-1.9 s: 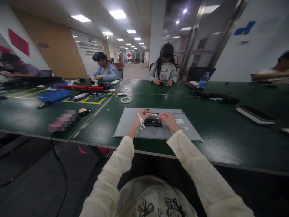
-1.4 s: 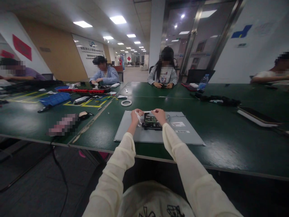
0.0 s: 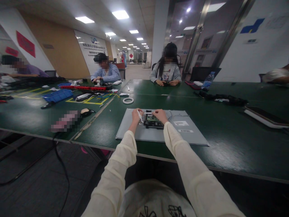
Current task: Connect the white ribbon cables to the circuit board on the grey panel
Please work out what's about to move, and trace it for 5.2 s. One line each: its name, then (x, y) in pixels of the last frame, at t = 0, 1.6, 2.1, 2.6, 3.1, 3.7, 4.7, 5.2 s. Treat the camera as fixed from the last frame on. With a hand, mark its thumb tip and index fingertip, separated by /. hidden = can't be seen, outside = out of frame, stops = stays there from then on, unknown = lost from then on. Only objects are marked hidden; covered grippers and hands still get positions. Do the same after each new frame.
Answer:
left hand: (143, 113)/(143, 113) (143, 113)/(142, 110) (142, 113)/(142, 111) (143, 114)/(143, 110) (144, 114)/(143, 112) (141, 114)/(141, 113) (142, 112)/(144, 113) (140, 107)/(142, 106)

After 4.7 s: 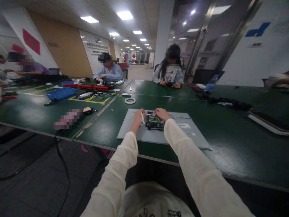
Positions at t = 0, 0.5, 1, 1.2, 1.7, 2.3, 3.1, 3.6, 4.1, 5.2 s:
white ribbon strip: (144, 119) (140, 114) (140, 114) (142, 111) (156, 113) (166, 124) (165, 128) (165, 128) (165, 128) (168, 127)
white ribbon strip: (143, 120) (138, 115) (138, 116) (136, 116) (140, 119) (152, 132) (153, 136) (153, 138) (153, 137) (143, 126)
left hand: (144, 113)/(146, 114) (142, 107)/(145, 107) (143, 105)/(145, 106) (140, 103)/(142, 105) (152, 109)/(153, 109) (160, 123)/(159, 125) (161, 129)/(159, 130) (162, 130)/(161, 131) (162, 131)/(160, 133) (157, 112)/(153, 119)
right hand: (157, 112)/(154, 114) (153, 112)/(151, 114) (145, 119)/(145, 122) (149, 117)/(148, 120) (160, 116)/(161, 121) (168, 123)/(171, 127) (168, 126)/(171, 129) (169, 126)/(171, 128) (168, 125)/(171, 128) (159, 124)/(156, 125)

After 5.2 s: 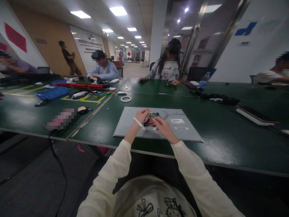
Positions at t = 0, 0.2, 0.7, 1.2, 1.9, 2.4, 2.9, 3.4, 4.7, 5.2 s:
white ribbon strip: (138, 122) (139, 121) (135, 120) (146, 114) (145, 117) (144, 122) (144, 123) (144, 123) (146, 119) (144, 102)
left hand: (151, 108)/(148, 115) (149, 106)/(147, 114) (140, 107)/(142, 113) (139, 105)/(143, 114) (143, 114)/(142, 117) (142, 117)/(142, 118) (142, 118)/(142, 119) (141, 118)/(140, 117) (142, 117)/(141, 116) (139, 114)/(141, 115)
right hand: (153, 120)/(151, 121) (145, 125)/(143, 126) (145, 123)/(146, 123) (153, 118)/(153, 118) (150, 124)/(147, 123) (149, 127)/(146, 128) (147, 129)/(145, 130) (149, 129)/(145, 127) (151, 127)/(147, 126) (150, 123)/(145, 121)

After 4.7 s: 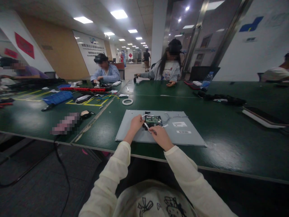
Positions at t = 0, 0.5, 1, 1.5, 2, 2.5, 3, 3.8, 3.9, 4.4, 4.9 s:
grey metal panel: (158, 127) (158, 127) (158, 127) (158, 127) (158, 127) (158, 127) (158, 127) (159, 127) (159, 128) (165, 126) (190, 124)
circuit board in black bracket: (154, 121) (154, 121) (154, 121) (154, 121) (154, 121) (154, 121) (154, 121) (154, 121) (154, 121) (158, 119) (178, 115)
white ribbon strip: (147, 126) (144, 109) (144, 103) (146, 119) (148, 124) (148, 129) (148, 129) (147, 125) (147, 125) (147, 125) hidden
left hand: (143, 121)/(142, 121) (140, 119)/(143, 120) (141, 118)/(143, 119) (143, 121)/(143, 122) (144, 122)/(144, 123) (146, 124)/(145, 125) (146, 124)/(145, 125) (141, 119)/(142, 118) (140, 119)/(142, 117) stops
right hand: (152, 133)/(148, 132) (152, 128)/(146, 127) (151, 127)/(145, 125) (151, 132)/(147, 131) (151, 134)/(147, 134) (152, 136)/(147, 135) (152, 136)/(147, 135) (150, 145)/(146, 129) (149, 145)/(146, 129) (150, 136)/(151, 123) (164, 119)/(171, 113)

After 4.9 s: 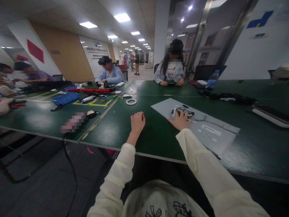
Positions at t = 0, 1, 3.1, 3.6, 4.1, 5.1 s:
grey metal panel: (195, 122) (235, 128) stops
circuit board in black bracket: (183, 113) (237, 121) hidden hidden (203, 107) (160, 123)
left hand: (143, 116)/(144, 115) (143, 117)/(145, 117) (144, 119)/(145, 121) (145, 119)/(146, 122) (147, 119)/(149, 119) (156, 116)/(155, 115)
right hand: (168, 117)/(175, 112) (210, 116)/(224, 116) unknown

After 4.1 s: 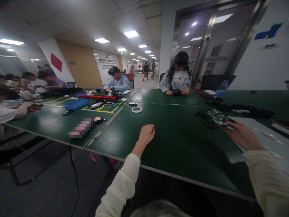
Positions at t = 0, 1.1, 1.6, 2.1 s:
circuit board in black bracket: (213, 119) (166, 133) stops
left hand: (154, 130)/(155, 129) (163, 126)/(161, 125) stops

